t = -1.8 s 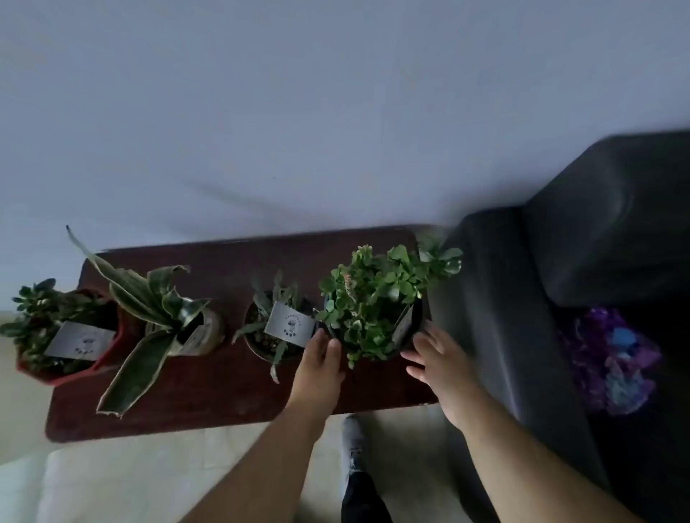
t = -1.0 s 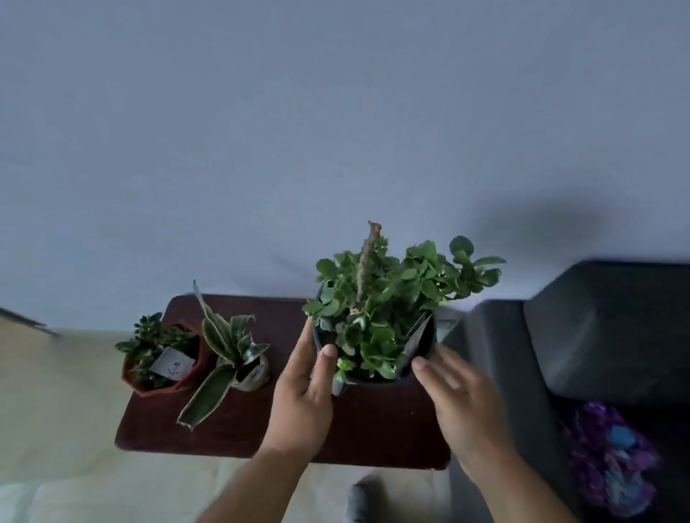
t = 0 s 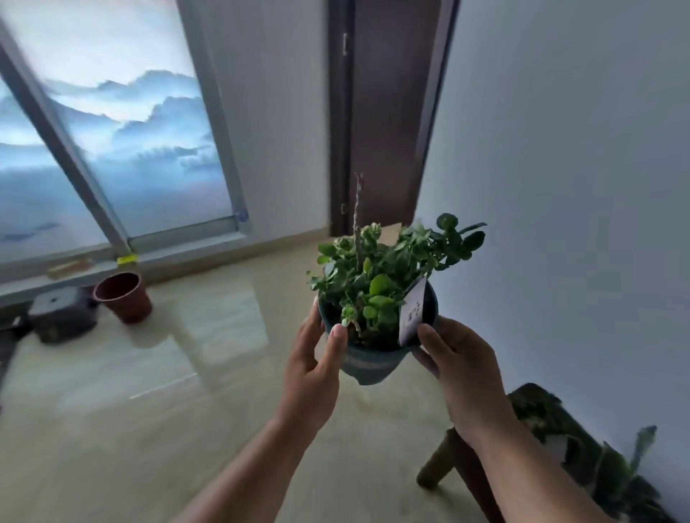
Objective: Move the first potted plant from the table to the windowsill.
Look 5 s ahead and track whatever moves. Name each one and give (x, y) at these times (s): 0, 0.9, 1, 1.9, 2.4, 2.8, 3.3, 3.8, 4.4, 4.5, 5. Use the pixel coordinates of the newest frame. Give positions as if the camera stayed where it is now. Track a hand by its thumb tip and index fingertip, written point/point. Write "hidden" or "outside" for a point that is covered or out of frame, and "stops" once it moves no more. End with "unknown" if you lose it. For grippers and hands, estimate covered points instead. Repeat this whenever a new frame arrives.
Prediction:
leafy plant in dark teal pot: (377, 307) (185, 172) (174, 170) (123, 134) (104, 133) (106, 157) (122, 191) (132, 211) (135, 222) (134, 223) (131, 216)
left hand: (344, 326)/(331, 293) (176, 208)/(170, 192) (165, 202)/(158, 189) (126, 166)/(117, 161) (110, 157)/(104, 164) (112, 179)/(107, 186) (126, 207)/(121, 212) (135, 227)/(131, 237) (138, 244)/(134, 245) (137, 245)/(131, 246) (129, 237)/(122, 240)
right hand: (418, 326)/(405, 318) (223, 201)/(219, 195) (210, 196)/(207, 190) (155, 159)/(152, 155) (136, 156)/(133, 155) (136, 176)/(134, 176) (151, 209)/(149, 209) (157, 226)/(152, 224) (157, 234)/(154, 234) (157, 234)/(153, 234) (156, 227)/(162, 230)

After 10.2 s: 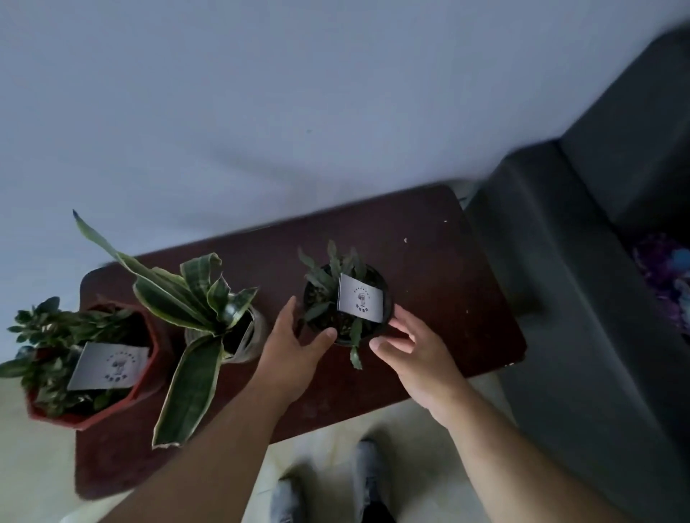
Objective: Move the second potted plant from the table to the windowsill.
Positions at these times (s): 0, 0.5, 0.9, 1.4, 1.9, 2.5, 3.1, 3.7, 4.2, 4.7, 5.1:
small cactus in orange pot with black rim: (346, 304) (346, 295) (242, 217) hidden hidden hidden hidden hidden hidden hidden hidden
left hand: (337, 331)/(296, 294) (333, 334)/(319, 290) (205, 329)/(159, 223) unknown
right hand: (373, 342)/(385, 303) (376, 335)/(376, 286) (306, 299)/(314, 169) unknown

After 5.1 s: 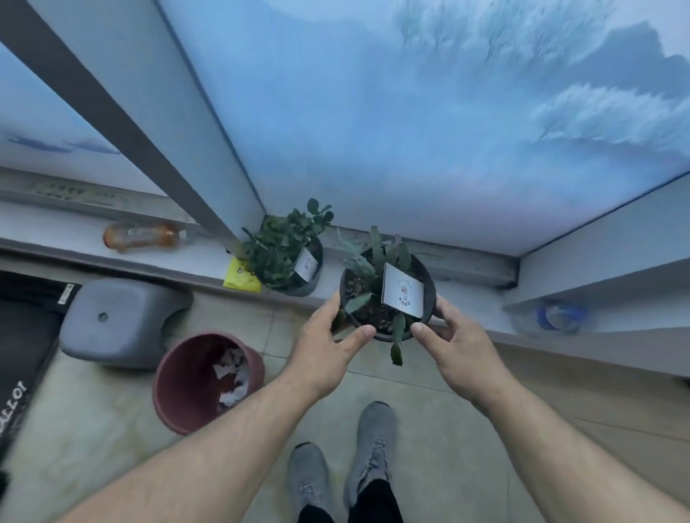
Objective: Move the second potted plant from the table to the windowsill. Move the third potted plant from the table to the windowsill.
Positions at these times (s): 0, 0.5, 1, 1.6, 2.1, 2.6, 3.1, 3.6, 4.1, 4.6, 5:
small cactus in orange pot with black rim: (387, 294) (365, 283) (358, 278) stops
left hand: (373, 325)/(360, 284) (355, 302)/(345, 279) (351, 295)/(334, 272) (356, 289)/(342, 262) unknown
right hand: (411, 326)/(409, 293) (381, 300)/(381, 280) (375, 292)/(373, 273) (397, 278)/(407, 258) unknown

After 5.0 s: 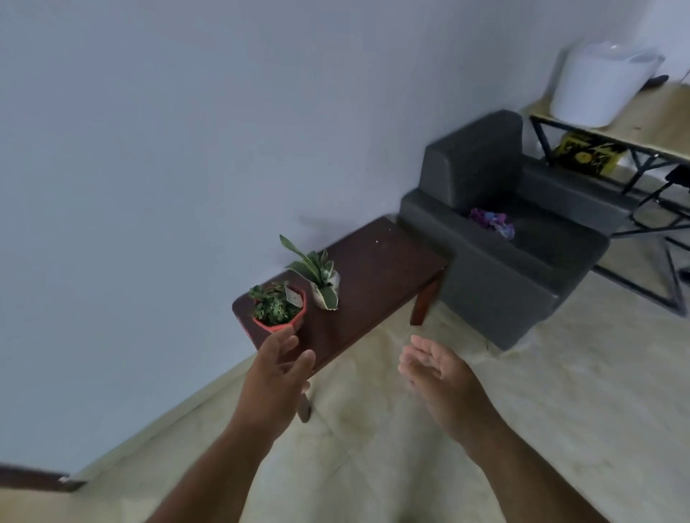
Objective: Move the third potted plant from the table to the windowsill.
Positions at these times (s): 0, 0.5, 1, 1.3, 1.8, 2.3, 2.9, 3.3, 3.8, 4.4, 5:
snake plant in white pot: (323, 285) (323, 285) (323, 285) (323, 285) (322, 282) (314, 252) (221, 307) outside outside hidden hidden
left hand: (310, 351)/(296, 325) (312, 294)/(299, 282) (316, 273)/(306, 274) (318, 274)/(307, 279) (320, 277)/(321, 277) (309, 250)/(310, 241) (213, 318)/(203, 310) outside unknown
right hand: (403, 352)/(411, 332) (382, 279)/(387, 272) (353, 257)/(356, 255) (349, 264)/(349, 264) (336, 274)/(328, 268) (330, 240)/(322, 234) (232, 273)/(209, 273) (122, 496)/(82, 516) unknown

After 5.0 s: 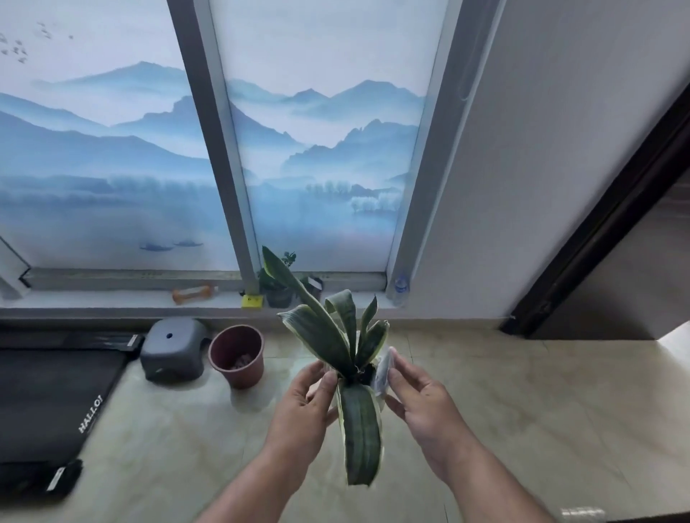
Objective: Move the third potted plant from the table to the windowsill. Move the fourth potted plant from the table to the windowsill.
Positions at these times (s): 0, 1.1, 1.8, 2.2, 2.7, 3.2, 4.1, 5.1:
snake plant in white pot: (358, 375) (361, 277) (349, 294) (347, 310) (346, 318) (345, 323) (345, 323) hidden
left hand: (338, 375)/(338, 361) (352, 242)/(355, 237) (339, 263)/(340, 260) (339, 285)/(343, 283) (340, 291)/(342, 290) (338, 283)/(334, 283) (406, 161)/(407, 158) outside
right hand: (386, 370)/(382, 351) (379, 247)/(374, 238) (360, 265)/(357, 258) (358, 285)/(353, 279) (357, 290)/(354, 286) (363, 283)/(365, 284) (439, 175)/(447, 180) outside

